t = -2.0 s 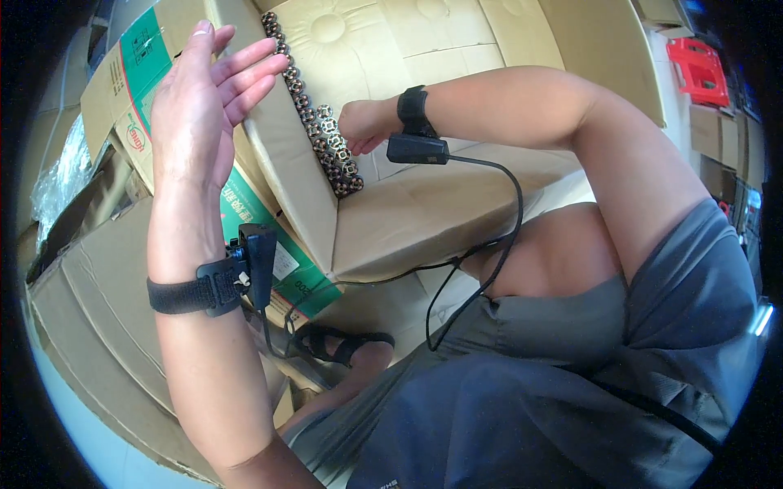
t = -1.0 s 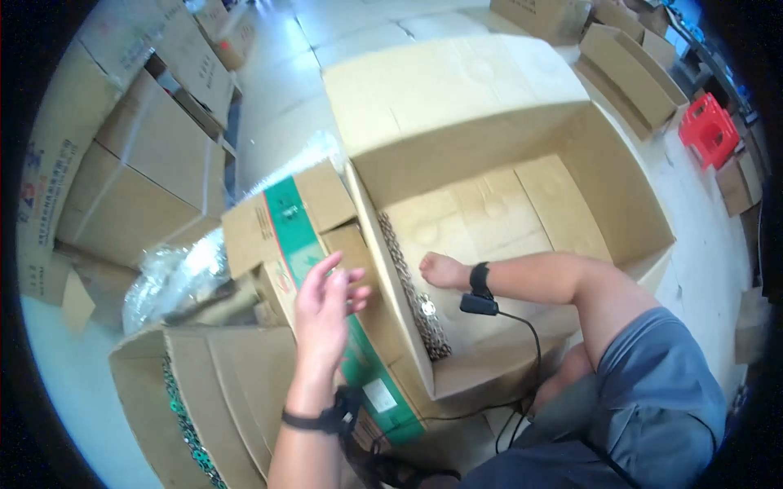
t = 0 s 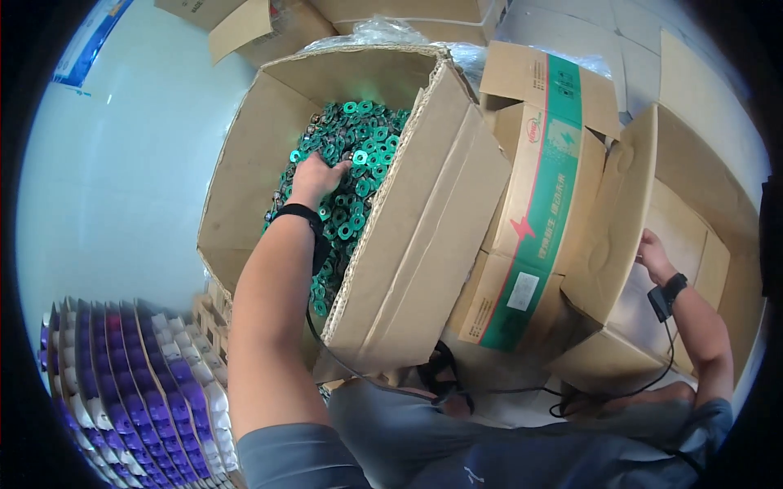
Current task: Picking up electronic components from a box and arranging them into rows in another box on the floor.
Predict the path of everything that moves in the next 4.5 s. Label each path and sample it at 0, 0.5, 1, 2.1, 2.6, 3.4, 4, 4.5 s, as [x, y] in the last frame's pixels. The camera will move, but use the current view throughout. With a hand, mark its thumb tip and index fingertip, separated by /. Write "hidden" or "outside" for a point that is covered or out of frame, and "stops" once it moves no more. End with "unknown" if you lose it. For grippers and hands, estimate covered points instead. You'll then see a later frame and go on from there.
copper-wound motor stator: hidden hidden hidden [711, 206] [639, 223] [634, 240] stops
copper-wound motor stator: hidden hidden hidden [672, 208] [639, 211] [655, 207] [639, 221] [607, 225]
copper-wound motor stator: hidden hidden hidden [669, 202] [686, 307] [686, 307] [686, 307] hidden
left hand: [344, 167]/[320, 156] [344, 167]/[320, 161] [338, 166]/[320, 165] [687, 179]/[686, 191] [652, 210]/[647, 202] [655, 219]/[655, 197] [674, 212]/[680, 190] [670, 204]/[674, 184]
right hand: [636, 247]/[634, 240] [636, 248]/[634, 244] [638, 251]/[635, 245] [716, 216]/[699, 171] [640, 220]/[638, 214] [641, 203]/[629, 201] [643, 214]/[639, 209] [610, 220]/[612, 221]

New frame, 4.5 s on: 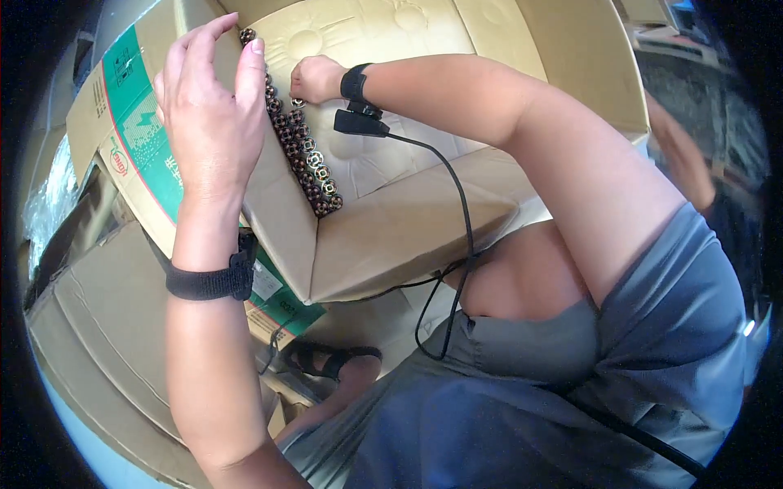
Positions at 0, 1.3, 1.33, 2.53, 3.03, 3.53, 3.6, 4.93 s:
left hand: [255, 46]/[236, 19] [257, 43]/[233, 24] [259, 41]/[235, 22] [129, 406]/[120, 404] [126, 389]/[115, 386] [128, 395]/[118, 386] [130, 396]/[119, 386] [135, 393]/[127, 393]
right hand: [294, 95]/[300, 90] [296, 85]/[296, 76] [294, 86]/[295, 78] [346, 73]/[345, 74] [366, 80]/[362, 83] [364, 78]/[360, 80] [363, 78]/[359, 81] [369, 75]/[364, 76]

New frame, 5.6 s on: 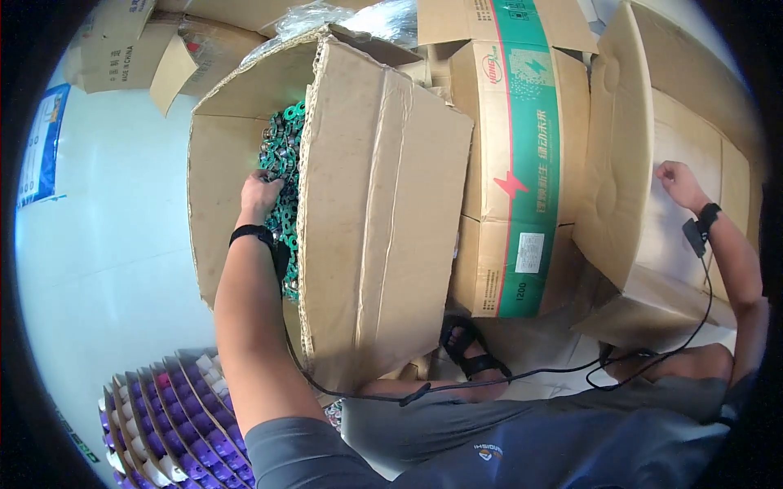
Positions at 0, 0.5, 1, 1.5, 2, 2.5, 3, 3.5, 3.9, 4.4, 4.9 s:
copper-wound motor stator: hidden hidden hidden hidden hidden hidden [689, 134] [623, 119] [602, 122] hidden hidden
copper-wound motor stator: hidden hidden hidden hidden hidden hidden [674, 114] [646, 117] [639, 125] [689, 137] [674, 108]
copper-wound motor stator: hidden hidden hidden hidden hidden hidden [669, 93] [636, 98] [631, 108] [679, 126] [658, 116]
left hand: [280, 179]/[266, 174] [277, 179]/[261, 172] [279, 179]/[265, 172] [277, 179]/[264, 171] [270, 169]/[258, 165] [195, 61]/[228, 34] [674, 108]/[669, 98] [643, 110]/[638, 99] [640, 121]/[631, 107] [690, 139]/[680, 131] [669, 131]/[655, 108]
right hand: [666, 179]/[663, 177] [665, 179]/[662, 177] [664, 181]/[662, 179] [663, 184]/[661, 182] [671, 185]/[670, 187] [697, 102]/[689, 85] [692, 149]/[688, 124] [625, 129]/[622, 117] [607, 124]/[609, 121] [699, 123]/[682, 126] [676, 116]/[663, 105]

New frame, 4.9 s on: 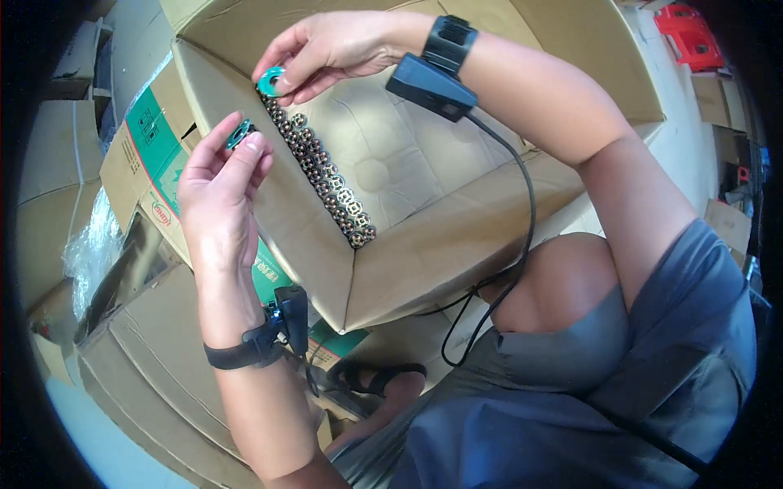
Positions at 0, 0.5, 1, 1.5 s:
copper-wound motor stator: [273, 82] [321, 88] [290, 109] hidden
copper-wound motor stator: [241, 134] [236, 136] [231, 138] [224, 138]
left hand: [256, 138]/[243, 120] [238, 140]/[232, 121] [221, 145]/[223, 123] [203, 147]/[214, 126]
right hand: [274, 92]/[264, 92] [333, 93]/[326, 89] [298, 108]/[297, 104] [242, 109]/[216, 105]

